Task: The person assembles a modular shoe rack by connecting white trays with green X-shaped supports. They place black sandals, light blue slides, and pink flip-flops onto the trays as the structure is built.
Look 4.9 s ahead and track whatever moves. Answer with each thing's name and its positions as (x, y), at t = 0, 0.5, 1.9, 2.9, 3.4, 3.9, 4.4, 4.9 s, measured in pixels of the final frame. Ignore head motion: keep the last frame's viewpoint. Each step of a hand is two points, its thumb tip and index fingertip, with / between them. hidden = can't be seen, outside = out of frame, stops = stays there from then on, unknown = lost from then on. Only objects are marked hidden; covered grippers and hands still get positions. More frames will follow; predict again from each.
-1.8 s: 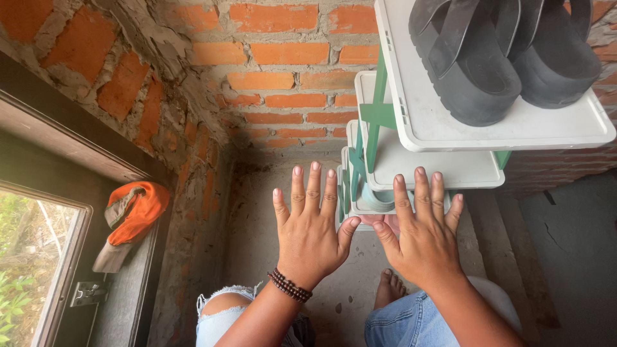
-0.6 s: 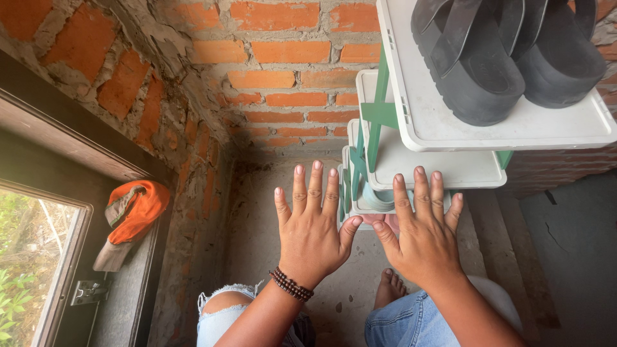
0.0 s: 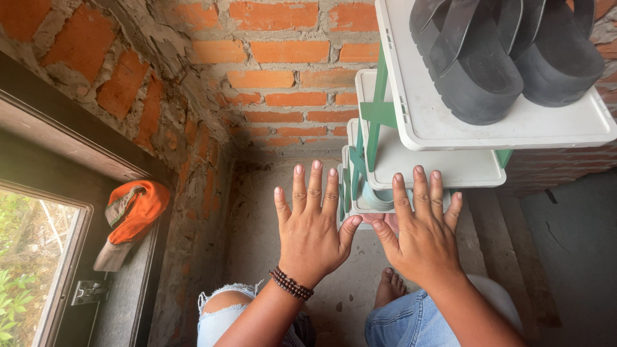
pair of black sandals: (505, 49) (505, 49) (505, 49) (489, 39) (496, 38) (355, 43) (255, 150) (280, 188)
right hand: (375, 222)/(397, 178) (376, 222)/(398, 178) (402, 215)/(412, 229) (481, 25)/outside (514, 12)/outside (441, 3)/outside (283, 155)/(259, 139) (301, 185)/(295, 174)

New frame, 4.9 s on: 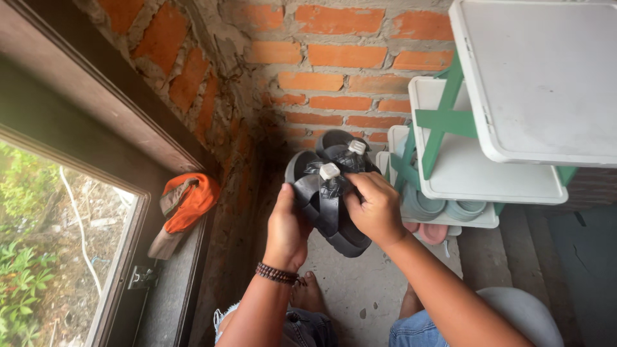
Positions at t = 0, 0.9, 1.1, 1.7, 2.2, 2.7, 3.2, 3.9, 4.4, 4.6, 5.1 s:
pair of black sandals: (333, 188) (315, 201) (313, 202) (299, 198) (289, 187) (287, 193) stops
white square tray: (550, 77) (550, 77) (550, 77) (550, 77) (550, 77) (550, 77) (550, 77) (559, 90) (575, 78) stops
left hand: (285, 185)/(309, 180) (296, 207)/(280, 190) (297, 206)/(285, 188) (314, 240)/(306, 217) (312, 249)/(307, 224) (336, 222)/(326, 197) (358, 211)/(346, 195) (442, 154)/(429, 109) (461, 136)/(462, 90) (463, 136)/(465, 94) (470, 135)/(469, 110)
right hand: (351, 187)/(347, 175) (323, 201)/(322, 194) (320, 204)/(319, 196) (304, 198)/(305, 193) (296, 190)/(294, 183) (319, 224)/(316, 223) (420, 240)/(411, 229) (589, 169)/outside (611, 141)/outside outside (597, 151)/outside

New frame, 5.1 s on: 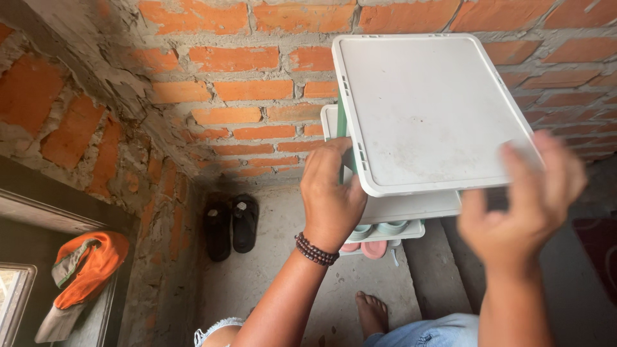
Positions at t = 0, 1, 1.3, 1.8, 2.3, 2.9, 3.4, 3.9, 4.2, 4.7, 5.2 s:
white square tray: (432, 108) (440, 104) (442, 112) (428, 114) (415, 112) (416, 113) (414, 112) (415, 114) (425, 115) stops
left hand: (360, 166)/(351, 143) (359, 177)/(356, 145) (357, 178)/(354, 148) (389, 192)/(401, 158) (382, 174)/(394, 162) (378, 175)/(391, 159) (371, 170)/(386, 156) (367, 171)/(381, 156) (375, 173)/(389, 158) (378, 177)/(390, 158) (381, 178)/(394, 163)
right hand: (472, 170)/(498, 153) (373, 183)/(399, 168) (461, 174)/(447, 151) (451, 177)/(439, 156) (484, 171)/(527, 124) (492, 141)/(499, 123) (512, 152)/(506, 128) (515, 165)/(512, 131) (506, 103)/(488, 95) (484, 97)/(473, 80) (488, 101)/(479, 84)

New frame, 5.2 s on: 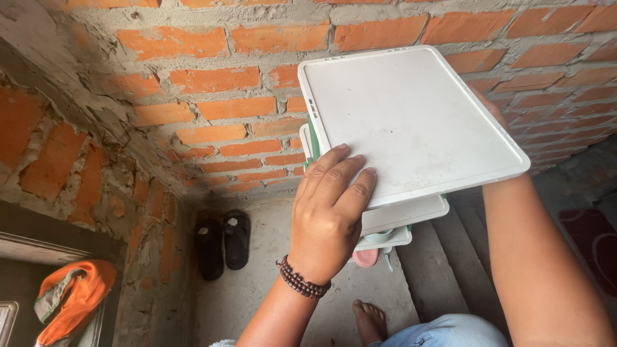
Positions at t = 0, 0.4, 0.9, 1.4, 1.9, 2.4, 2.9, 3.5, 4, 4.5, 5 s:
white square tray: (403, 123) (408, 125) (402, 123) (403, 124) (425, 106) (434, 95) (411, 127) (411, 135) (405, 136) (410, 139) (409, 122)
left hand: (360, 188)/(371, 173) (359, 186)/(371, 171) (355, 186)/(367, 169) (348, 192)/(363, 165) (351, 185)/(322, 138) (353, 183)/(322, 136) (314, 98)/(327, 91) (343, 87)/(346, 72) (338, 74)/(344, 68) (310, 96)/(312, 51) (321, 108)/(343, 87)
right hand: (462, 102)/(452, 86) (465, 107)/(454, 87) (535, 94)/(502, 77) (505, 166)/(471, 130) (519, 143)/(497, 116) (509, 132)/(485, 106) (502, 161)/(485, 132) (501, 164)/(488, 135) (498, 158)/(486, 130) (505, 159)/(496, 131) (496, 158)/(497, 126)

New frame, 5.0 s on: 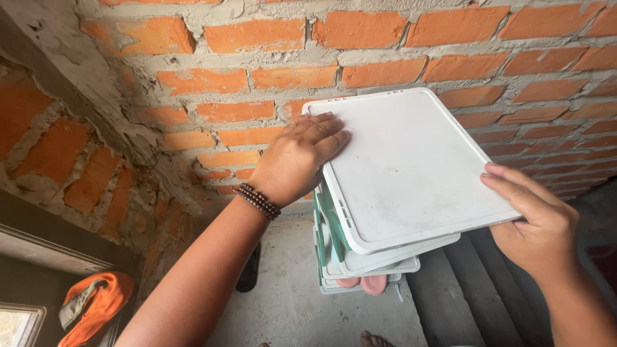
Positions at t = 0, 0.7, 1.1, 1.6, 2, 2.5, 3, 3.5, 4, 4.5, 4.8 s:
white square tray: (407, 166) (411, 180) (406, 183) (406, 185) (403, 184) (400, 186) (403, 191) (412, 193) stops
left hand: (329, 149)/(349, 133) (332, 167)/(350, 142) (325, 164)/(338, 145) (328, 168)/(338, 148) (329, 169)/(339, 151) (325, 172)/(336, 153) (327, 173)/(338, 155) (337, 177)/(351, 157) (339, 181)/(350, 163) stops
right hand: (488, 202)/(487, 174) (403, 88)/(405, 85) (375, 97)/(390, 102) (379, 98)/(389, 113) (365, 108)/(373, 117) (365, 115)/(377, 119) (365, 114)/(381, 116) (375, 132)/(374, 140) (383, 139)/(377, 139) (384, 127)/(391, 135) (387, 127)/(391, 135)

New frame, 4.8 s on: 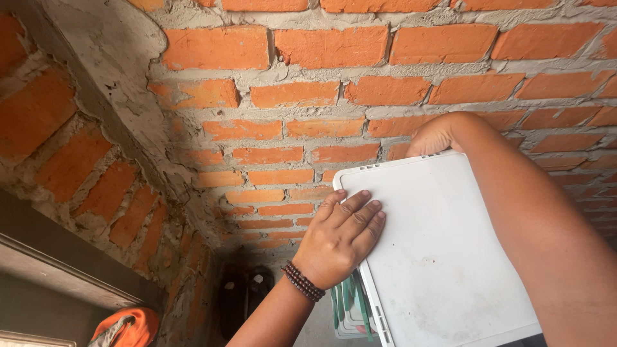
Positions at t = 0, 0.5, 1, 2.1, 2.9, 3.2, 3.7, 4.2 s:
white square tray: (442, 249) (441, 250) (422, 261) (271, 309) outside outside (266, 346) (268, 346)
left hand: (369, 231)/(381, 214) (372, 232)/(383, 215) (350, 231)/(361, 218) (182, 298)/(187, 279) outside outside/(201, 336) (211, 345)/(222, 316) (219, 339)/(236, 303)
right hand: (411, 170)/(414, 177) (415, 173)/(415, 174) (420, 154)/(418, 165) (435, 133)/(439, 126) outside/(316, 323) outside/(310, 321) (311, 332)/(311, 317) (314, 341)/(317, 330)

